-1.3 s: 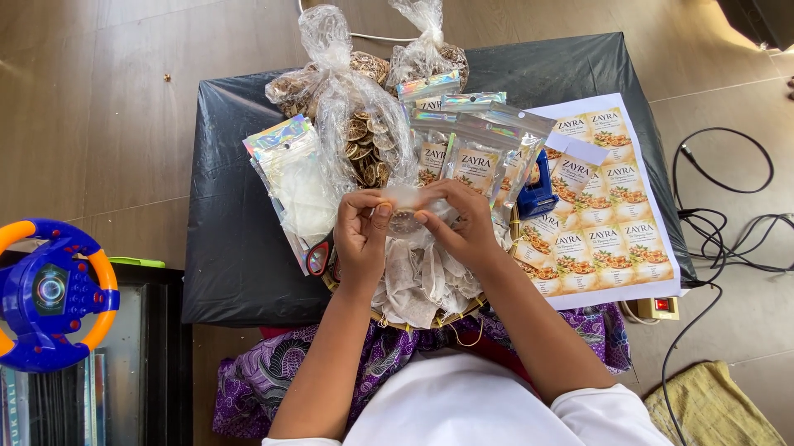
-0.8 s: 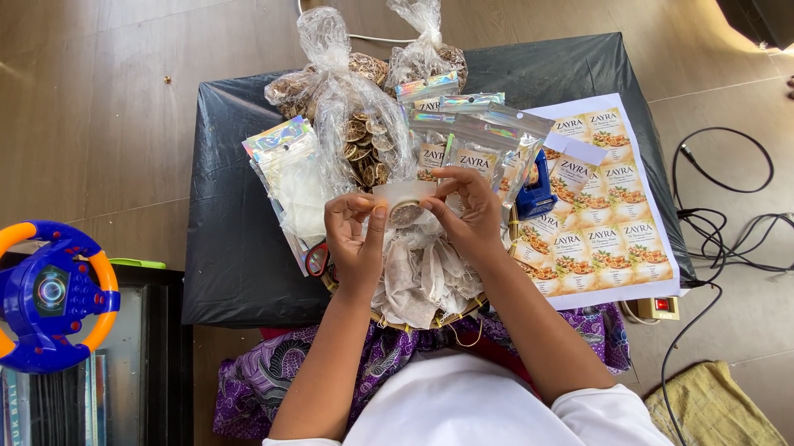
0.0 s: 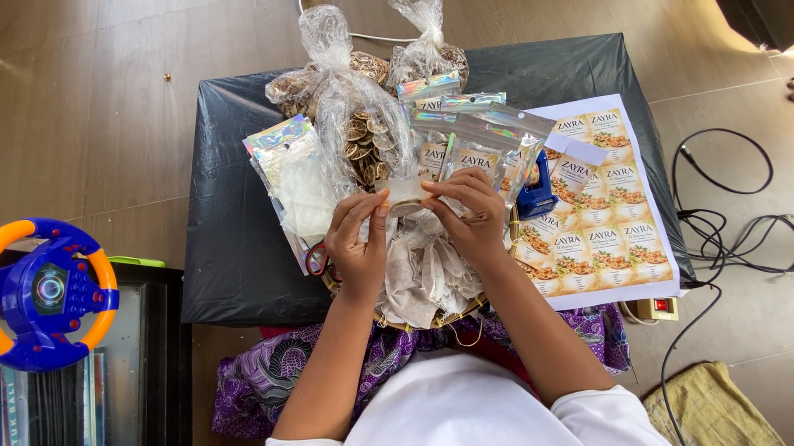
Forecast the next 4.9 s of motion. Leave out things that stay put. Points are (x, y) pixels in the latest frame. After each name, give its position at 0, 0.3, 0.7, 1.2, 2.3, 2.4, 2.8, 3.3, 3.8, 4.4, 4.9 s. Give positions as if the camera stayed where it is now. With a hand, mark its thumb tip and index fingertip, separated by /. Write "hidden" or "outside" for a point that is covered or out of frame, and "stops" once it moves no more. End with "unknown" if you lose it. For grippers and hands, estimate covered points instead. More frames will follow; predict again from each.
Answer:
small white tea bag with dried citrus slice: (404, 199) (405, 197) (405, 198) (404, 203) (403, 204) (403, 204) (404, 204) (390, 192) (406, 201) (416, 207) (445, 213)
left hand: (384, 202)/(385, 193) (382, 202)/(382, 191) (382, 200)/(387, 201) (381, 201)/(385, 201) (404, 212)/(379, 182) (405, 214)/(379, 182) (409, 218)/(376, 184) (367, 232)/(382, 188) (396, 211)/(394, 199) (410, 212)/(406, 204) (435, 213)/(433, 205)
right hand: (422, 198)/(425, 183) (422, 196)/(426, 181) (420, 194)/(425, 177) (420, 193)/(426, 190) (406, 218)/(416, 174) (403, 218)/(411, 179) (410, 210)/(418, 200) (397, 226)/(394, 197) (417, 212)/(431, 185) (438, 196)/(445, 172) (553, 168)/(554, 158)

